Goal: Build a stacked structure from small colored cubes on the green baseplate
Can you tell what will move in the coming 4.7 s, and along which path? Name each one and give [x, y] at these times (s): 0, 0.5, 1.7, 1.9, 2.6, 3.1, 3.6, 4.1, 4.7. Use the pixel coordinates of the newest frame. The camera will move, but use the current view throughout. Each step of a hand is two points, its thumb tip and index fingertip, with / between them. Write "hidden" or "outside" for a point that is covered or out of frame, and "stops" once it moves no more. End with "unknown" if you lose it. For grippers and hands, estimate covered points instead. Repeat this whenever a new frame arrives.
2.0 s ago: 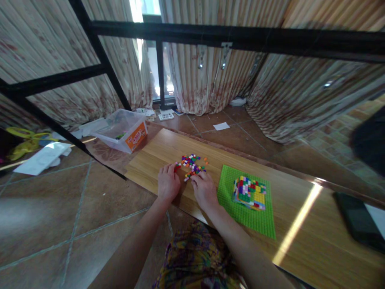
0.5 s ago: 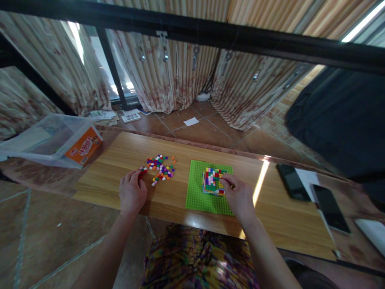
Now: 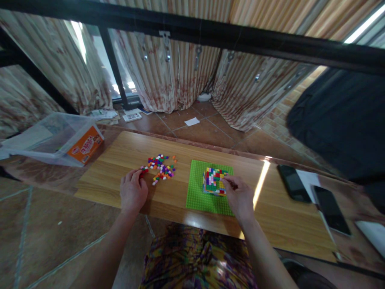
small yellow cube: [224, 178] [222, 178] [199, 187] [183, 199] hidden hidden hidden hidden hidden
right hand: [224, 178]/[222, 181] [223, 179]/[221, 182] [199, 187]/[196, 190] [176, 194]/[173, 198] [158, 184]/[155, 186] [168, 193]/[163, 195] [225, 188]/[221, 187] [226, 180]/[221, 179] [226, 180]/[223, 177]

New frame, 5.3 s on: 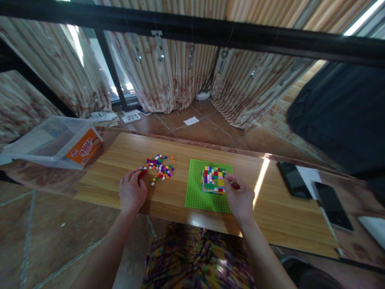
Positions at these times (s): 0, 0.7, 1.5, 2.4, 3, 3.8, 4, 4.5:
right hand: [226, 178]/[224, 177] [226, 181]/[220, 179] [228, 183]/[223, 180] [173, 176]/[170, 174] [177, 188]/[172, 189] [168, 180]/[168, 179] [166, 178]/[166, 178] [168, 179]/[164, 182]

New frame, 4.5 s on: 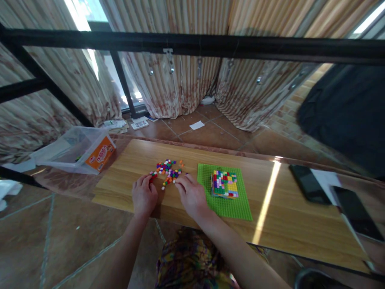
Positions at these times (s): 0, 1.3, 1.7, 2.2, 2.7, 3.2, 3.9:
right hand: [178, 184]/[174, 186] [236, 182]/[232, 175] [237, 183]/[232, 176] [237, 183]/[235, 176] [238, 181]/[239, 177] [235, 180]/[237, 177] [245, 177]/[245, 175]

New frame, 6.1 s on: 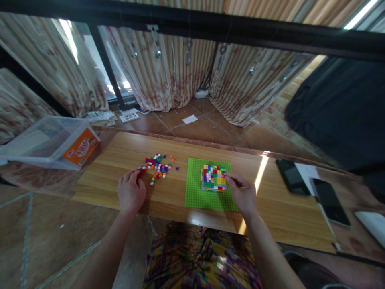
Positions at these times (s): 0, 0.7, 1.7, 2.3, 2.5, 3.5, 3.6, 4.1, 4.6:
small white cube: hidden hidden hidden hidden hidden [180, 185] [192, 184] [220, 176] [214, 174]
right hand: [227, 177]/[224, 176] [227, 175]/[225, 175] [214, 182]/[218, 166] [208, 184]/[214, 163] [183, 182]/[179, 175] [182, 185]/[178, 183] [194, 187]/[190, 184] [223, 178]/[220, 176] [218, 177]/[213, 174]

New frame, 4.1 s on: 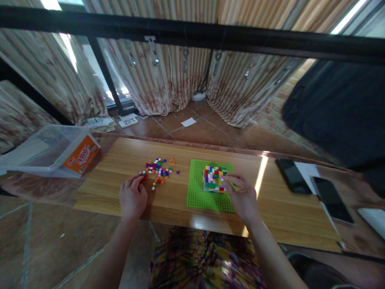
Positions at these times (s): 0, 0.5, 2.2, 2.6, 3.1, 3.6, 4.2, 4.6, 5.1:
pile of small colored cubes: [158, 170] [158, 170] [158, 170] [158, 170] [158, 170] [158, 170] [166, 165] [168, 165] [165, 172]
small white cube: [153, 189] [153, 189] [153, 189] [153, 189] [153, 186] [186, 198] [224, 179] [217, 179] [217, 178]
left hand: [140, 184]/[145, 178] [141, 184]/[145, 178] [141, 184]/[145, 178] [141, 185]/[146, 178] [140, 187]/[146, 178] [146, 178]/[140, 172] [174, 168]/[163, 157] [177, 166]/[172, 157] [177, 167]/[173, 161]
right hand: [224, 180]/[221, 178] [219, 179]/[214, 176] [226, 174]/[224, 172] [181, 194]/[176, 194] [155, 191]/[153, 193] [187, 200]/[184, 200] [226, 180]/[224, 180] [220, 180]/[219, 179] [219, 178]/[219, 177]

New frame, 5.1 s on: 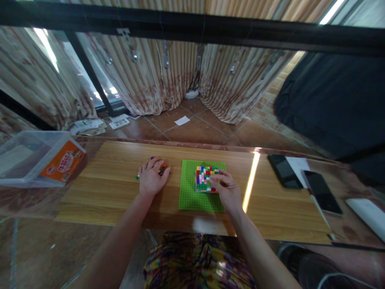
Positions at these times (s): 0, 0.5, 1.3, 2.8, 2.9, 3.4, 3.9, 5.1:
small white cube: hidden hidden hidden [215, 183] [210, 181] [206, 180] [205, 180] hidden
left hand: [168, 169]/[164, 163] [168, 169]/[164, 163] [146, 175]/[149, 171] [143, 174]/[145, 172] stops
right hand: [210, 179]/[210, 177] [209, 178]/[211, 175] [174, 190]/[168, 191] [216, 183]/[214, 183] [213, 182]/[211, 182] [208, 181]/[210, 179] [207, 179]/[209, 179] unknown

